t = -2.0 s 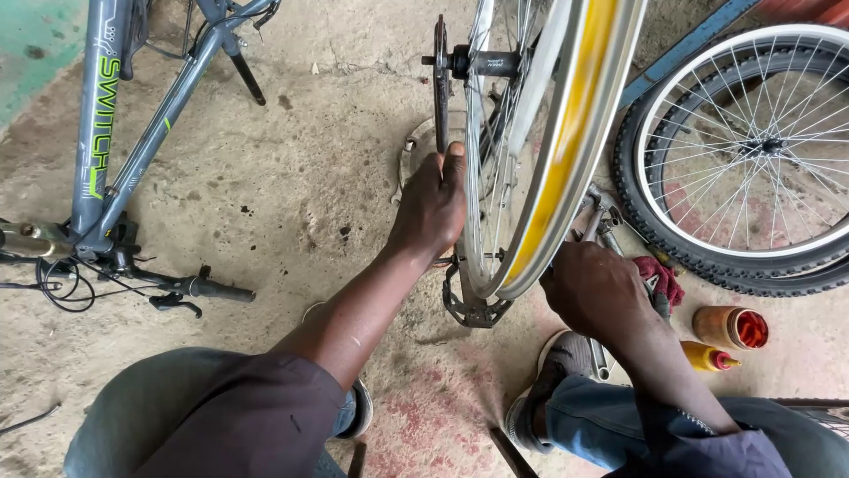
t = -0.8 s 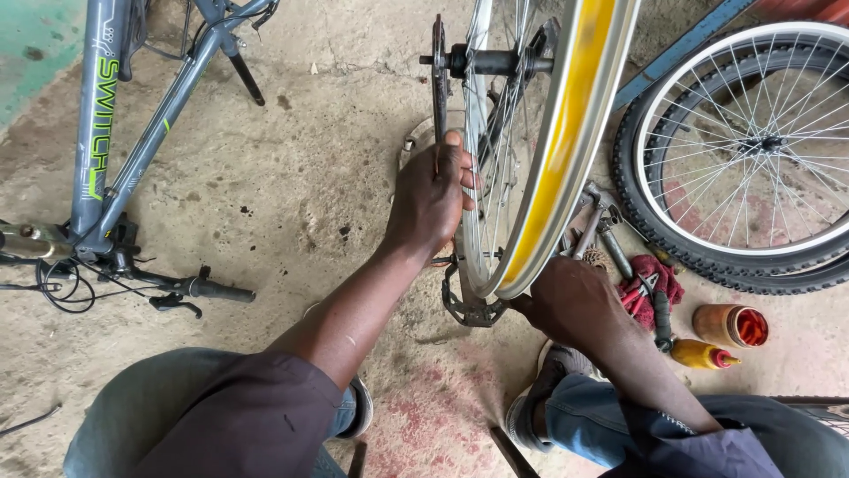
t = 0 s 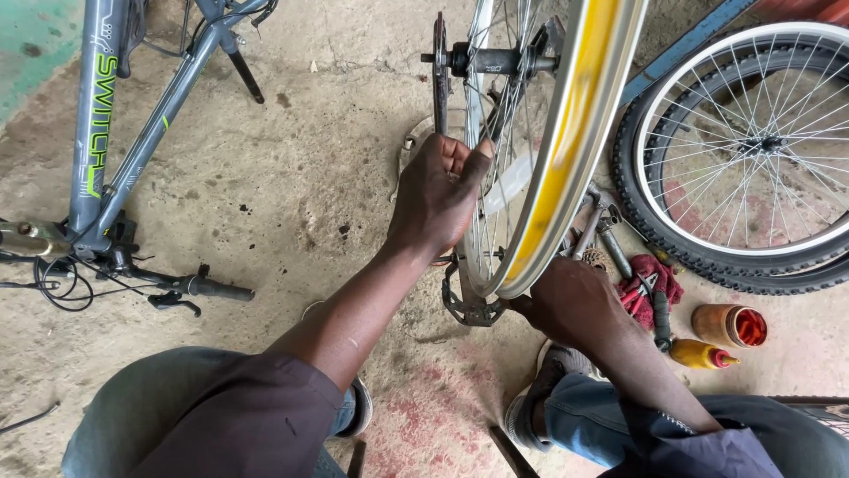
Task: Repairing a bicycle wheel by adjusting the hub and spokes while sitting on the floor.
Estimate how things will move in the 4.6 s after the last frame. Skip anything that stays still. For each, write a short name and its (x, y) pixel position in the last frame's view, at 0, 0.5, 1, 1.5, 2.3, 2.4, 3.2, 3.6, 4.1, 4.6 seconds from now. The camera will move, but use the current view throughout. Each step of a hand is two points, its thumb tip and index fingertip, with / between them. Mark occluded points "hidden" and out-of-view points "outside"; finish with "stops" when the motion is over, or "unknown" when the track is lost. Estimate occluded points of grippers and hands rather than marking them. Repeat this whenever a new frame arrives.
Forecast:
bicycle wheel with yellow rim tape: (536, 113) (532, 115) (531, 116) (530, 115) (532, 112) (530, 112) (528, 113) (527, 115) (546, 111) (572, 101)
left hand: (488, 146)/(473, 164) (485, 164)/(470, 188) (459, 169)/(455, 183) (455, 161)/(462, 195) (456, 150)/(463, 182) (457, 154)/(462, 182) (465, 155)/(467, 176) (474, 187)/(477, 204) (480, 220)/(480, 210) (489, 234)/(488, 235)
right hand: (510, 301)/(541, 305) (513, 299)/(548, 308) (515, 299)/(546, 313) (514, 303)/(546, 311) (514, 299)/(548, 305) (513, 300)/(548, 304) (515, 302)/(547, 309) (516, 301)/(546, 309) (537, 254)/(530, 253) (531, 251)/(524, 243)

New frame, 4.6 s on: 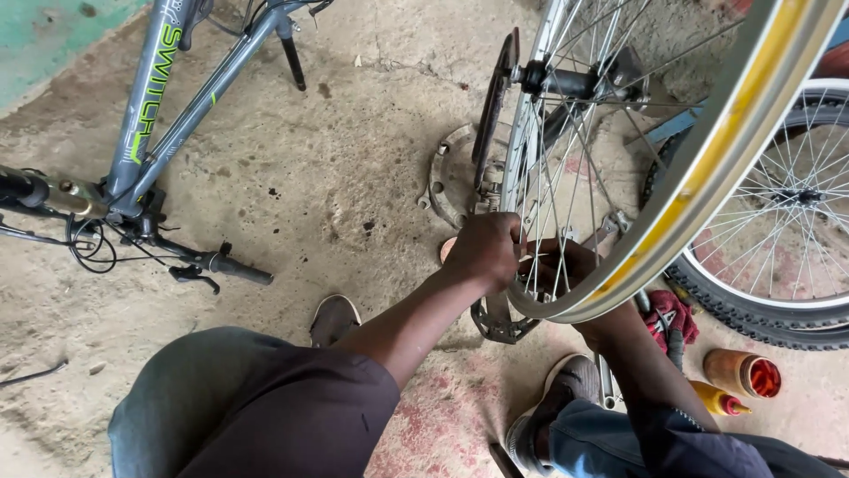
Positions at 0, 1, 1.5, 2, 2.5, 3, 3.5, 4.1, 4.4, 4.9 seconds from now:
bicycle wheel with yellow rim tape: (617, 133) (616, 139) (614, 139) (617, 139) (584, 132) (572, 125) (577, 135) (583, 139) stops
small round metal spoke key: hidden hidden hidden hidden (553, 228) (586, 245) hidden hidden hidden hidden
left hand: (518, 251)/(517, 251) (520, 256)/(508, 260) (518, 259)/(501, 262) (522, 248)/(497, 246) (493, 179)/(507, 221) (472, 129)/(497, 169) (494, 162)/(502, 190) (497, 172)/(498, 200) (507, 178)/(500, 206) (528, 171)/(526, 214)
right hand: (559, 272)/(553, 263) (545, 265)/(543, 251) (546, 255)/(544, 241) (550, 250)/(549, 235) (562, 229)/(563, 228) (563, 251)/(568, 245) (520, 304)/(555, 300) (528, 305)/(549, 298) (529, 302)/(548, 298) (535, 302)/(548, 303)

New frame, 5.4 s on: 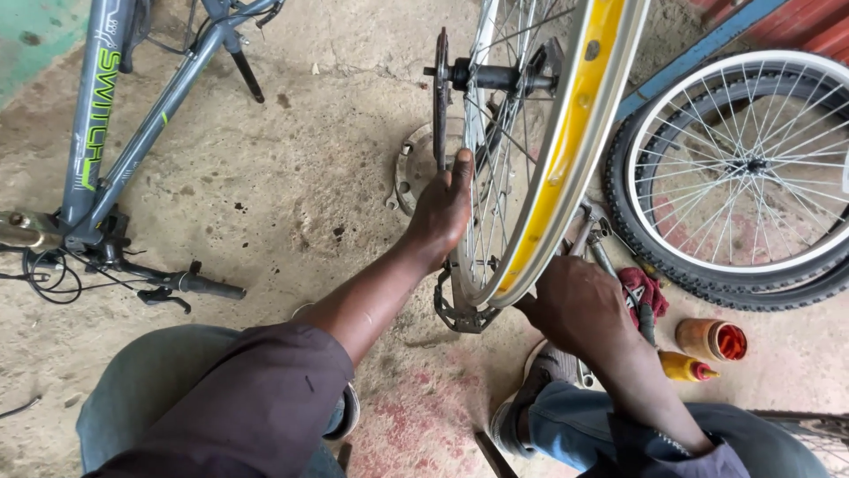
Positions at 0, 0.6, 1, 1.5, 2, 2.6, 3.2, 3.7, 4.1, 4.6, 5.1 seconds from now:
bicycle wheel with yellow rim tape: (537, 126) (521, 124) (530, 119) (536, 120) (538, 121) (549, 121) (553, 121) (554, 123) (554, 121) (552, 123) (437, 152)
left hand: (461, 157)/(463, 190) (467, 156)/(466, 188) (476, 147)/(478, 183) (473, 150)/(485, 182) (474, 162)/(469, 182) (485, 160)/(496, 202) (447, 151)/(458, 172) (467, 156)/(470, 177) (465, 160)/(464, 181) (470, 165)/(466, 185) (457, 114)/(472, 116)
right hand: (521, 293)/(546, 300) (527, 291)/(534, 279) (511, 299)/(547, 290) (504, 304)/(545, 308) (504, 310)/(545, 316) (519, 299)/(565, 305) (519, 303)/(562, 301) (501, 303)/(541, 302) (505, 304)/(533, 290) (511, 303)/(534, 293) (547, 282)/(568, 274)

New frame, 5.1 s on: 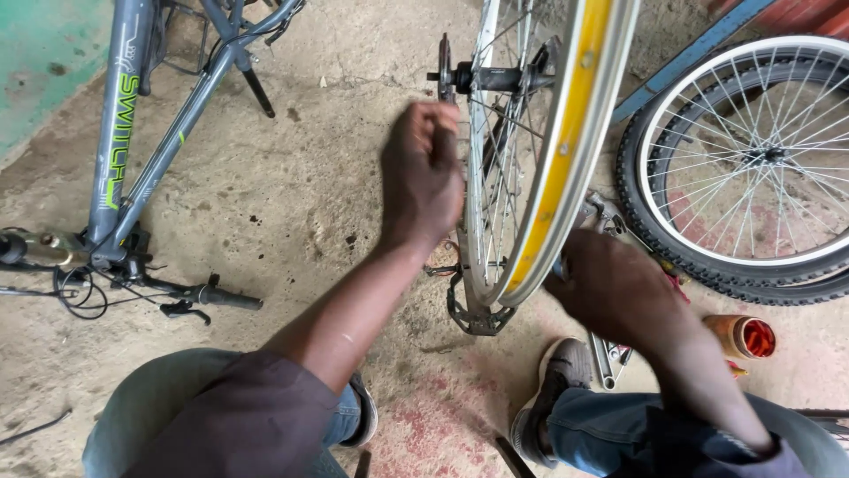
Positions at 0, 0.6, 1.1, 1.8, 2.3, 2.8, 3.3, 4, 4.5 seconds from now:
small round metal spoke key: (558, 268) (678, 262) (636, 311) (656, 348) (637, 344) (628, 334) (638, 411) (626, 448) (606, 315)
orange jar of red grease: (742, 336) (742, 336) (742, 336) (773, 345) (737, 328) (716, 300) (682, 445) outside outside
left hand: (444, 119)/(459, 120) (642, 388)/(655, 392) (644, 285)/(654, 299) (669, 335)/(674, 344) (647, 330)/(653, 339) (639, 318)/(644, 321) (654, 429)/(663, 423) (642, 477)/(647, 470) (641, 321)/(644, 326)
right hand: (545, 279)/(566, 270) (700, 265)/(683, 254) (706, 302)/(707, 302) (717, 326)/(789, 380) (709, 325)/(750, 362) (673, 310)/(732, 325) (622, 445)/(695, 452) outside (645, 424)/(620, 427)

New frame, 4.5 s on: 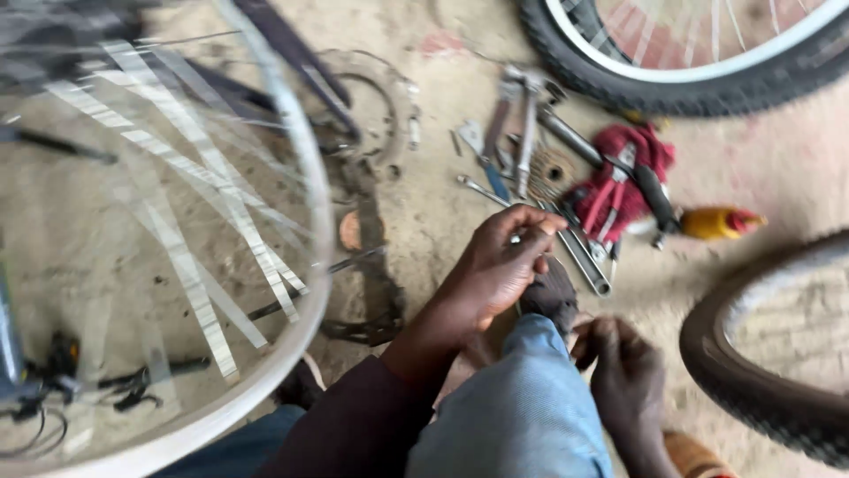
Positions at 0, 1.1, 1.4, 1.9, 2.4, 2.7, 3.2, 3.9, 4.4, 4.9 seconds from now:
bicycle wheel with yellow rim tape: (139, 199) (139, 199) (161, 34) (45, 79) (12, 57) outside hidden (99, 7) stops
small round metal spoke key: (515, 239) hidden hidden hidden hidden hidden (113, 312) hidden hidden hidden
left hand: (552, 232)/(562, 232) outside (120, 119)/(221, 129) outside (42, 63)/(114, 85) outside/(75, 48) outside/(76, 11) (52, 20)/(187, 61) (109, 64)/(209, 73) (133, 44)/(194, 64)
right hand: (602, 326)/(580, 335) (243, 35)/(243, 95) (250, 79)/(255, 121) (277, 82)/(275, 119) (236, 88)/(254, 130) (51, 319)/(119, 153) (17, 328)/(65, 188) outside (461, 176)/(470, 180) (493, 185)/(501, 177)

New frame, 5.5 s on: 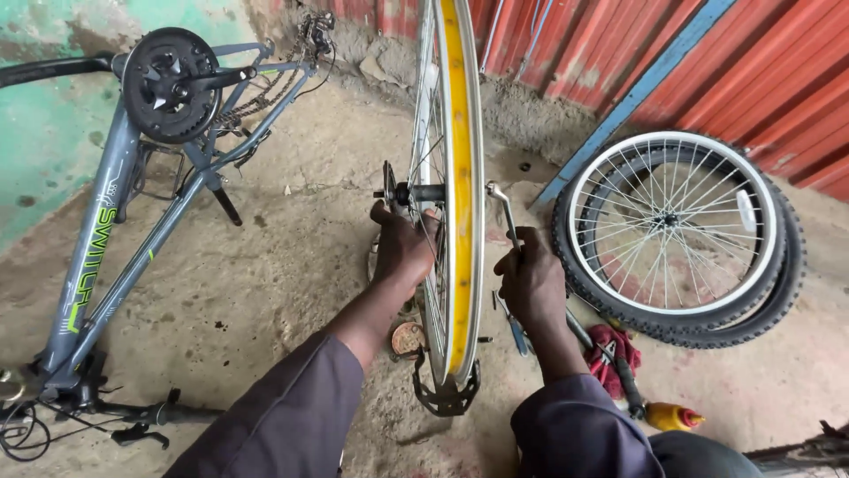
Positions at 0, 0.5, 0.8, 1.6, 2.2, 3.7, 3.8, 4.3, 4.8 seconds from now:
silver offset ring wrench: (512, 232) (516, 235) (504, 236) (488, 184) (504, 234) (510, 218) (513, 210) stops
left hand: (424, 214)/(388, 212) (423, 230)/(379, 210) (418, 219)/(373, 215) (416, 241)/(404, 224) (419, 230)/(374, 213) (419, 234)/(370, 220) (417, 220)/(371, 218) (420, 242)/(372, 220) (410, 235)/(366, 222)
right hand: (515, 252)/(511, 238) (516, 265)/(517, 260) (499, 270)/(500, 233) (490, 172)/(493, 168) (505, 269)/(525, 265) (486, 189)/(485, 201) (485, 199)/(486, 191) stops

